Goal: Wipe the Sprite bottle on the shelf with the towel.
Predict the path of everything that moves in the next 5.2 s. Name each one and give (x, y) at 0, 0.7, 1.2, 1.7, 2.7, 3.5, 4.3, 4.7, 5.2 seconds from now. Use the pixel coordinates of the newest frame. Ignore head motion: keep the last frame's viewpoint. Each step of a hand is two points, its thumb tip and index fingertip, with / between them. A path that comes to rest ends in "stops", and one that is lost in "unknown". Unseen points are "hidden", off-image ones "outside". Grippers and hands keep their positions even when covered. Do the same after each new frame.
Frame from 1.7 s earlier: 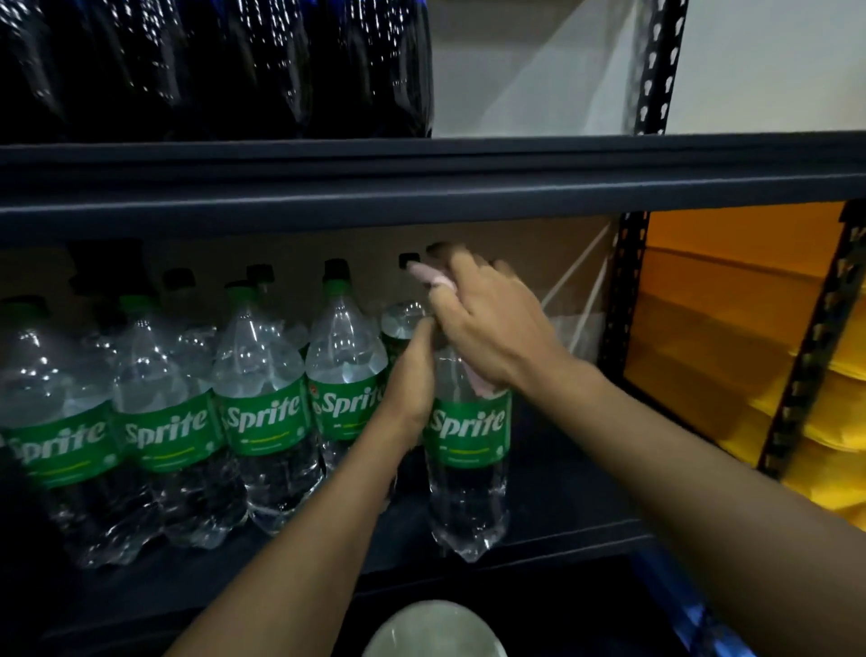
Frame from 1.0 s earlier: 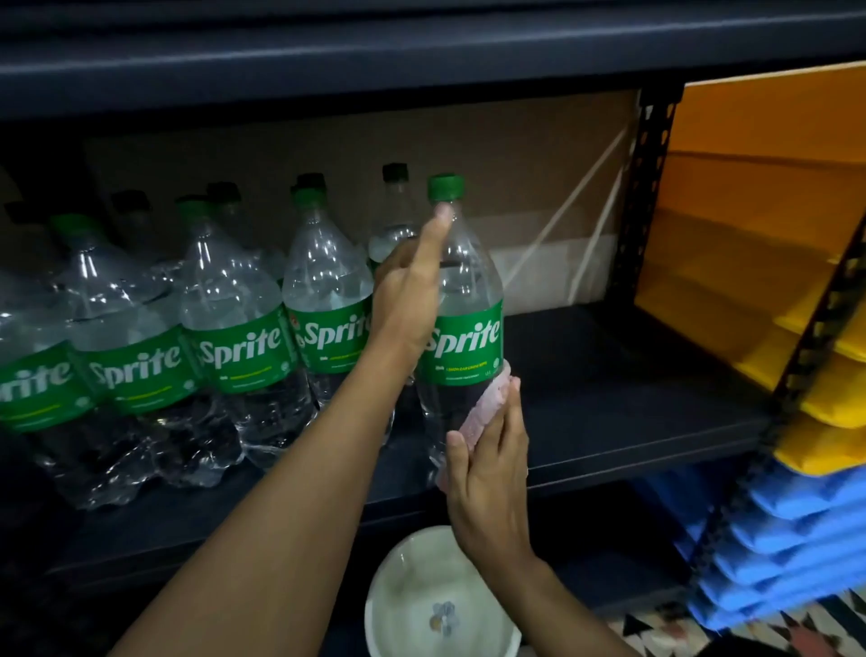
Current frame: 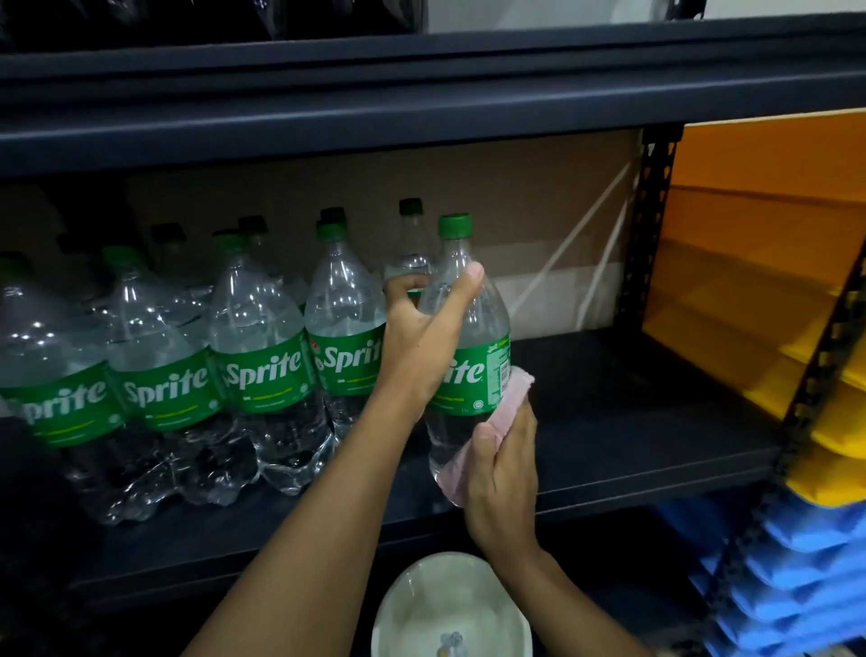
Sprite bottle: (467, 371) (456, 388) (475, 370) (461, 389) (465, 389) (484, 378) (469, 373) (460, 379) (482, 368)
pink towel: (492, 425) (481, 268) (492, 414) (486, 284) (497, 303) (485, 295) (495, 353) (496, 313) (501, 416)
left hand: (478, 267)/(448, 282) (463, 264)/(483, 323) (479, 256)/(453, 290) (470, 266)/(482, 301) (485, 274)/(491, 300) (467, 268)/(489, 294) (477, 279)/(459, 290) (485, 295)/(481, 306) (489, 288)/(478, 299)
right hand: (487, 417)/(518, 372) (482, 265)/(485, 222) (499, 394)/(534, 342) (486, 274)/(483, 243) (502, 292)/(511, 246) (497, 233)/(476, 269) (510, 316)/(525, 272) (503, 296)/(510, 251) (509, 389)/(533, 344)

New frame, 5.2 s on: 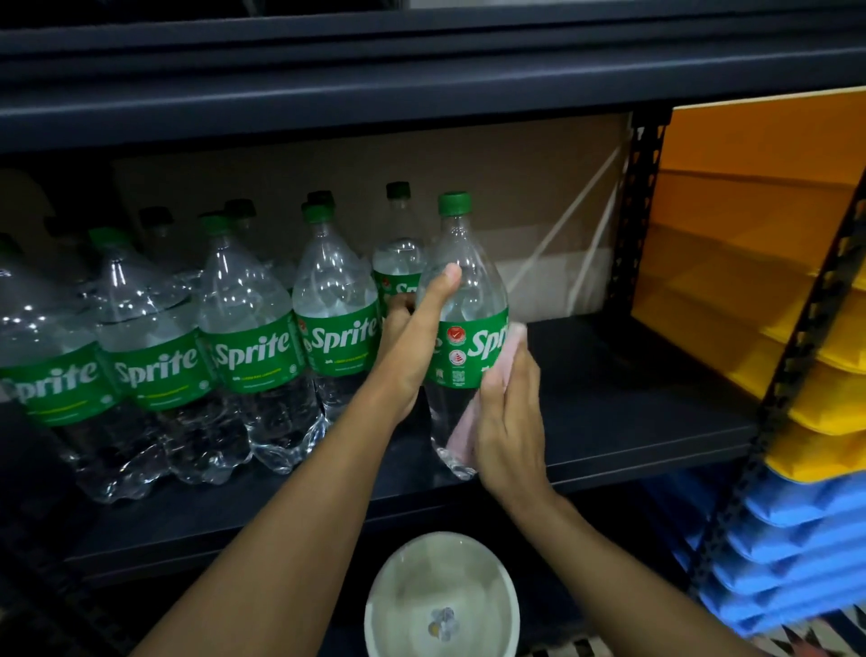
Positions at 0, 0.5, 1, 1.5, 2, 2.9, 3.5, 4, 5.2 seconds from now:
Sprite bottle: (465, 347) (463, 352) (465, 345) (493, 358) (559, 372) (468, 339) (444, 332) (445, 333) (617, 270)
pink towel: (484, 393) (473, 283) (492, 418) (552, 422) (634, 389) (578, 400) (566, 448) (550, 477) (550, 477)
left hand: (471, 267)/(463, 280) (437, 266)/(465, 279) (511, 377)/(452, 342) (530, 341)/(517, 366) (556, 311)/(615, 351) (509, 338)/(436, 340) (495, 361)/(408, 340) (446, 420)/(417, 401) (609, 347)/(583, 337)
right hand: (492, 367)/(516, 323) (481, 234)/(461, 239) (515, 384)/(509, 349) (566, 414)/(555, 365) (696, 390)/(670, 347) (601, 367)/(582, 366) (509, 445)/(519, 426) (457, 419)/(471, 390) (621, 343)/(638, 335)

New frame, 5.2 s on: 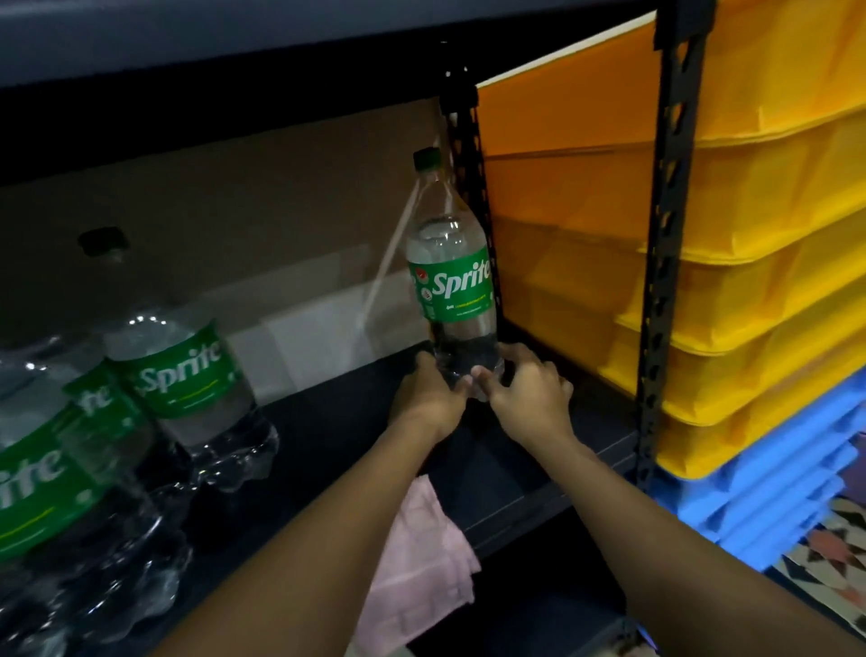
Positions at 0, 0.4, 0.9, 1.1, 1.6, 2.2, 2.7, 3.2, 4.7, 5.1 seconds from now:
Sprite bottle: (453, 282) (493, 263) stops
Sprite bottle: (179, 371) (179, 371) (179, 371) (179, 371) (179, 371) (202, 369) (217, 417) (181, 458) (136, 497) (154, 495)
pink towel: (419, 566) (419, 566) (419, 566) (419, 566) (419, 566) (419, 566) (419, 566) (412, 567) (72, 352) (106, 346)
left hand: (467, 373)/(441, 365) (505, 348)/(478, 338) (501, 352)/(480, 339) (434, 362)/(424, 356) (241, 447)/(197, 430) (203, 446)/(187, 428) (218, 481)/(190, 471) (205, 541)/(140, 496) outside/(90, 475) (1, 396)/(116, 385)
right hand: (476, 367)/(498, 350) (515, 342)/(534, 331) (522, 339)/(535, 342) (510, 360)/(514, 363) (253, 422)/(255, 404) (230, 430)/(251, 389) (239, 501)/(273, 436) (311, 519)/(329, 474) outside (6, 418)/(14, 309)

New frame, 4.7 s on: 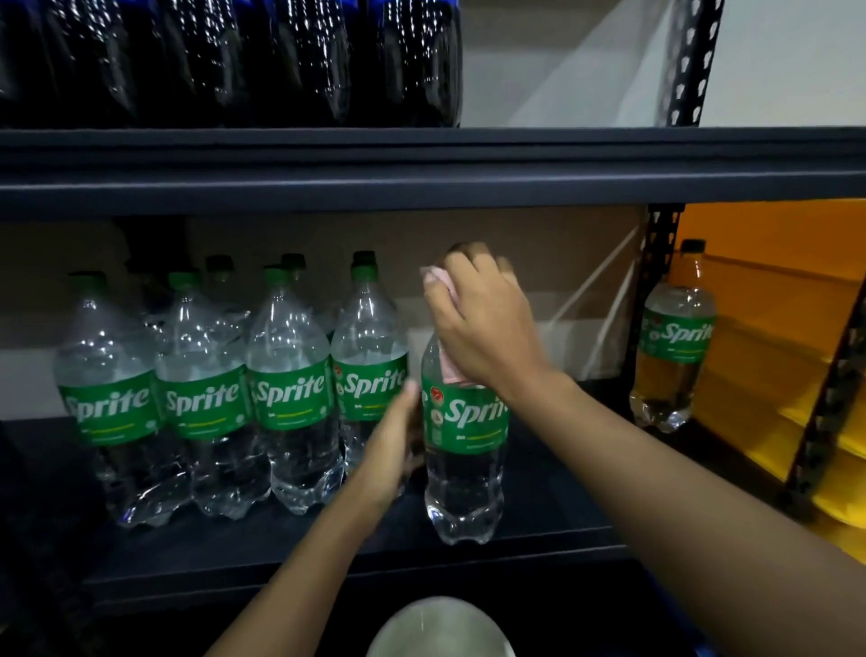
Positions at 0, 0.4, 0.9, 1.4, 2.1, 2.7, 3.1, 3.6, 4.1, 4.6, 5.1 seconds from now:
Sprite bottle: (465, 409) (461, 414) (474, 409) (465, 413) (482, 416) (481, 412) (482, 419) (484, 411) (481, 421) (484, 409) (484, 420)
pink towel: (447, 318) (460, 320) (478, 458) (489, 343) (481, 351) (485, 496) (478, 355) (486, 491) (486, 342) (485, 486) (487, 343)
left hand: (427, 375)/(443, 388) (425, 331)/(476, 343) (459, 328)/(454, 340) (475, 330)/(497, 353) (467, 324)/(490, 345) (471, 337)/(431, 349) (462, 328)/(493, 348) (476, 339)/(424, 349) (459, 335)/(496, 347) (471, 335)/(472, 353) (478, 329)/(495, 348)
right hand: (435, 274)/(443, 286) (455, 343)/(466, 292) (476, 453)/(514, 398) (489, 349)/(513, 303) (499, 304)/(501, 267) (496, 476)/(535, 427) (500, 303)/(507, 262) (498, 475)/(536, 425) (487, 314)/(509, 267) (503, 464)/(541, 413) (506, 320)/(520, 275)

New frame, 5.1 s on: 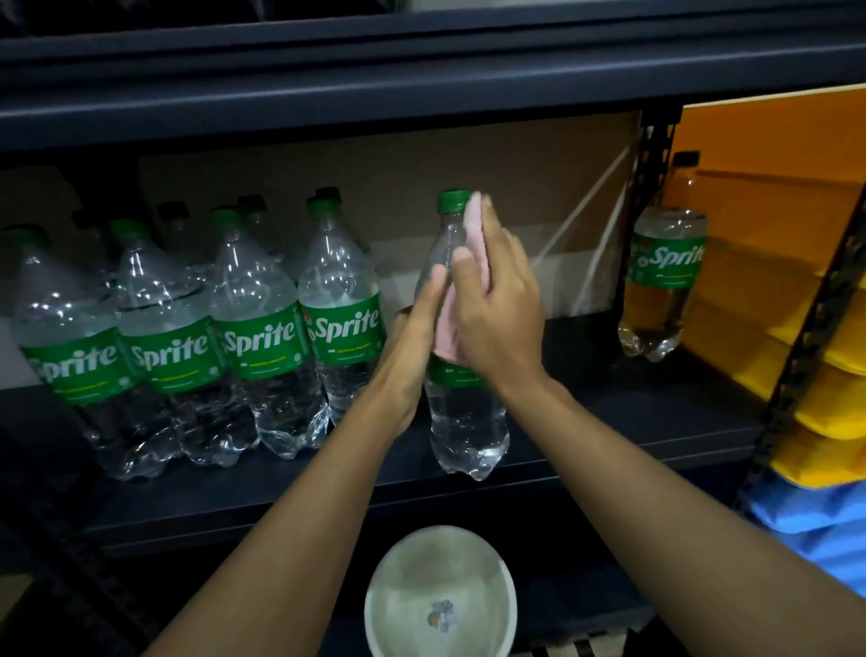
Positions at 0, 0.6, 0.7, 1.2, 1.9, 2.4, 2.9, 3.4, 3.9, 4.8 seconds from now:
Sprite bottle: (457, 355) (463, 346) (456, 346) (463, 345) (472, 353) (477, 346) (468, 342) (509, 324) (593, 319) (472, 319)
pink towel: (460, 278) (475, 392) (474, 337) (480, 354) (464, 287) (477, 430) (470, 312) (520, 421) (600, 343) (544, 383)
left hand: (443, 260)/(468, 281) (436, 268)/(436, 286) (427, 263)/(437, 278) (438, 272)/(440, 290) (428, 276)/(476, 283) (450, 269)/(477, 286) (433, 315)/(462, 317) (546, 345)/(480, 336) (558, 271)/(606, 316) (503, 344)/(437, 330)
right hand: (471, 248)/(487, 198) (488, 366)/(519, 316) (489, 303)/(510, 254) (486, 338)/(523, 288) (479, 236)/(492, 186) (485, 416)/(523, 364) (495, 257)/(500, 218) (560, 369)/(548, 344) (679, 321)/(649, 304) (561, 333)/(544, 340)

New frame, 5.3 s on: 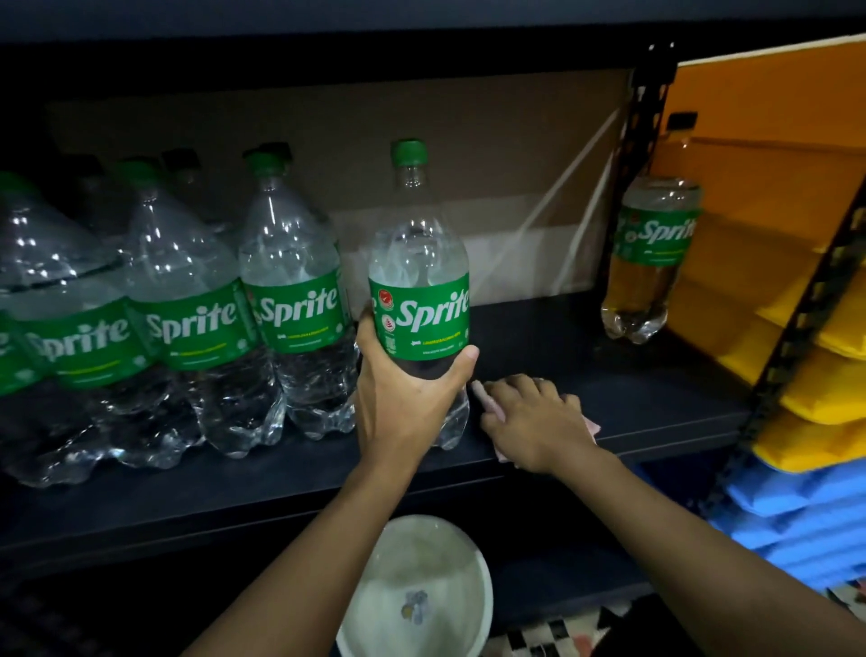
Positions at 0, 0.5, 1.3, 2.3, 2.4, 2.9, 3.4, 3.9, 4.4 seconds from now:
Sprite bottle: (421, 312) (420, 313) (461, 274) (680, 265) (689, 265) (704, 261) (711, 260) stops
Sprite bottle: (296, 310) (296, 310) (296, 310) (296, 310) (296, 310) (296, 310) (296, 310) (303, 308) (355, 313)
pink towel: (521, 420) (537, 454) (556, 447) stops
left hand: (477, 349)/(371, 308) (460, 382)/(388, 328) (454, 345)/(436, 336) (664, 332)/(634, 323) (675, 331)/(645, 322) (689, 330)/(660, 320) (511, 336)/(514, 333) (292, 395)/(272, 368) (350, 386)/(313, 367)
right hand: (482, 410)/(486, 384) (490, 421)/(502, 384) (478, 337)/(486, 332) (690, 338)/(700, 326) (700, 338)/(711, 327) (710, 337)/(720, 329) (528, 342)/(519, 337) (315, 380)/(323, 342) (363, 383)/(391, 343)

